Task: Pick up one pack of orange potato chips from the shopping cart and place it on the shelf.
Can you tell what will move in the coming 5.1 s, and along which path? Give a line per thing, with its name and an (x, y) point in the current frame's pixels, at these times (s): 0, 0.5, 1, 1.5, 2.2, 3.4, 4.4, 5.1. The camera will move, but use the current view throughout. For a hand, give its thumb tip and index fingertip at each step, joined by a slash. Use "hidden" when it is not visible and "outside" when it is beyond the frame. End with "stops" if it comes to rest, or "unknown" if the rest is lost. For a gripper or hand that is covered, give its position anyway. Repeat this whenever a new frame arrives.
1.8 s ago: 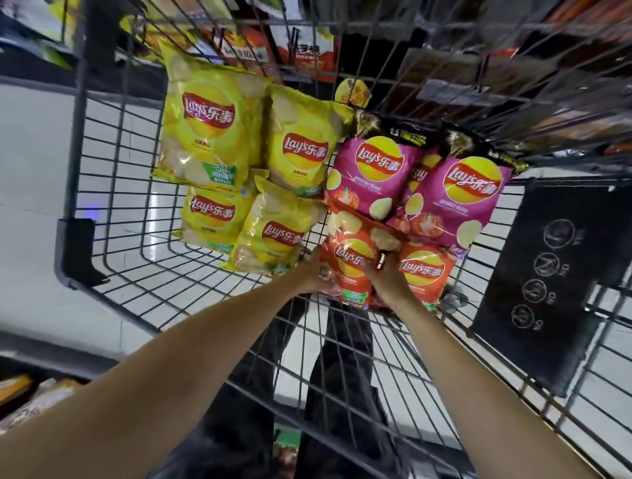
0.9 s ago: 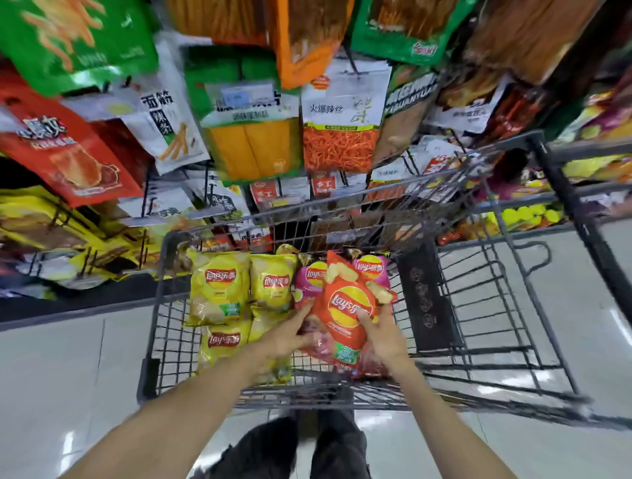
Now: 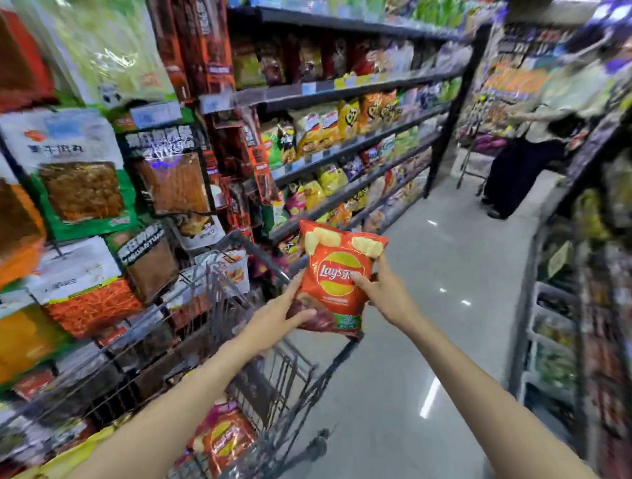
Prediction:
orange Lay's chip bag: (337, 279) (487, 248) (463, 187) (429, 139) (386, 84) (348, 53) (337, 56) (354, 54)
left hand: (322, 309)/(311, 266) (471, 271)/(458, 235) (453, 199)/(441, 175) (423, 152)/(412, 134) (382, 98)/(368, 82) (341, 55)/(324, 57) (323, 71)/(312, 66) (334, 90)/(326, 80)
right hand: (355, 270)/(372, 247) (508, 238)/(519, 222) (476, 175)/(483, 167) (441, 127)/(442, 124) (391, 73)/(386, 67) (344, 49)/(339, 55) (333, 59)/(337, 62) (344, 78)/(337, 74)

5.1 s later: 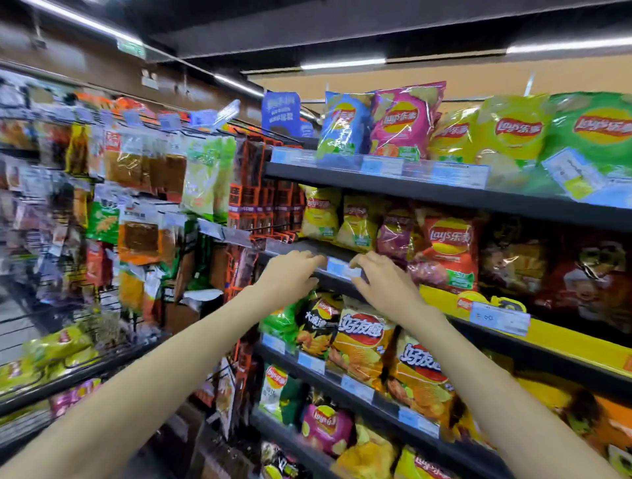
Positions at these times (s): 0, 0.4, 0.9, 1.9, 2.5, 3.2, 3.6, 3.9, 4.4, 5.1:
left hand: (315, 278)/(323, 262) (115, 341)/(130, 326) outside outside outside outside (1, 362)/(18, 364) outside/(9, 405) outside/(5, 461) outside/(2, 462)
right hand: (352, 273)/(351, 263) (166, 328)/(172, 316) outside outside outside (18, 358)/(22, 362) (16, 392)/(21, 402) (9, 428)/(15, 437) (1, 473)/(24, 476) (15, 448)/(17, 468)

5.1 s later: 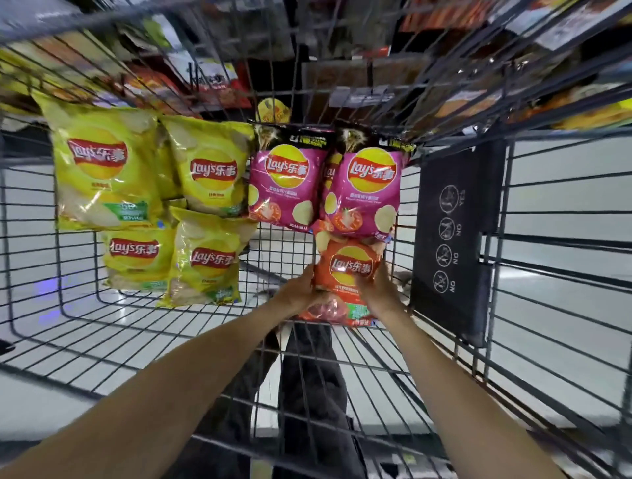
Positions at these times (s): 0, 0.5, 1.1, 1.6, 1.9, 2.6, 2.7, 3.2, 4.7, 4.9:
orange Lay's chip bag: (346, 278) (313, 285) outside hidden hidden hidden hidden hidden hidden hidden
left hand: (336, 298)/(322, 272) (294, 304)/(279, 259) outside/(507, 268) unknown
right hand: (346, 265)/(358, 264) (319, 280)/(339, 270) outside unknown

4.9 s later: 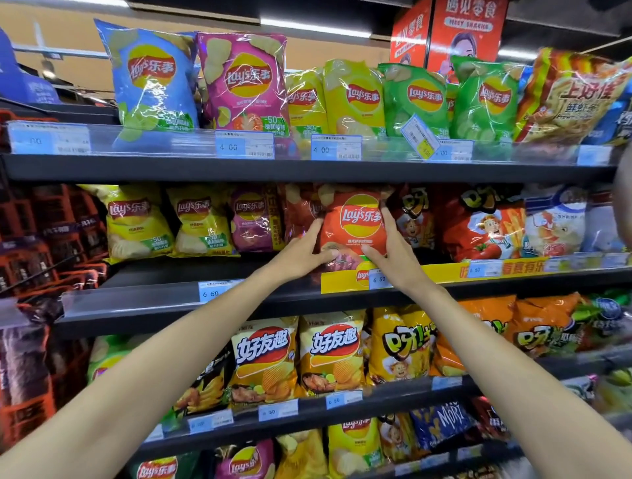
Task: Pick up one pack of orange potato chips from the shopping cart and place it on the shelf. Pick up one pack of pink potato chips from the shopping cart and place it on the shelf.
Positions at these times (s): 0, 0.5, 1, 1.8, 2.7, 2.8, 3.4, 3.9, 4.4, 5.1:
left hand: (340, 253)/(329, 225) (307, 287)/(303, 253) outside/(91, 465) unknown
right hand: (362, 247)/(381, 209) (361, 279)/(359, 260) (180, 471)/(180, 443) unknown

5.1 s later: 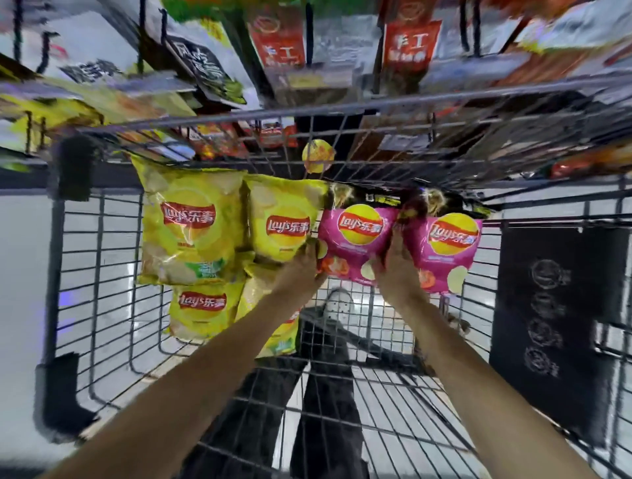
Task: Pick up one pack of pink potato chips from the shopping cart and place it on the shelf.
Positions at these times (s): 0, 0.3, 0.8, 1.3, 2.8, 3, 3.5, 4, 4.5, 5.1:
pink Lay's chip bag: (357, 235) (357, 236) (367, 266) (361, 356) hidden hidden hidden hidden hidden hidden
left hand: (330, 268)/(310, 235) (344, 272)/(313, 232) (348, 311)/(311, 246) (305, 399)/(291, 300) unknown
right hand: (372, 251)/(398, 223) (373, 235)/(392, 224) (389, 268)/(406, 256) (403, 349)/(431, 315) unknown

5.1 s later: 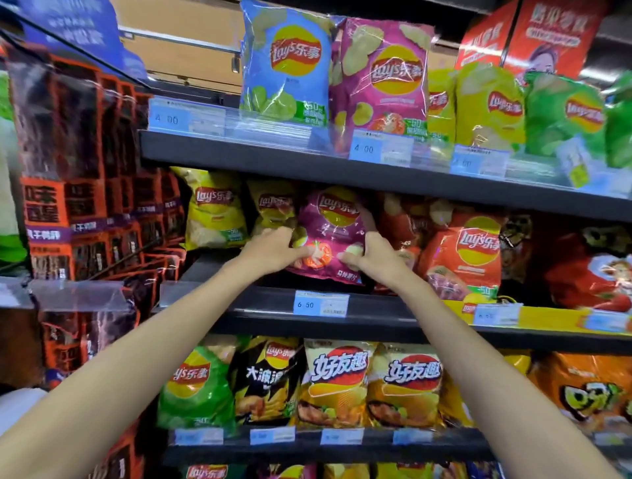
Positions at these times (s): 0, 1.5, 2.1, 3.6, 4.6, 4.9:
pink Lay's chip bag: (333, 235) (361, 235) (372, 242) hidden hidden hidden
left hand: (316, 248)/(290, 253) (330, 256)/(310, 255) (202, 304)/(205, 271) unknown
right hand: (340, 258)/(354, 256) (374, 252)/(371, 227) (266, 286)/(273, 267) unknown

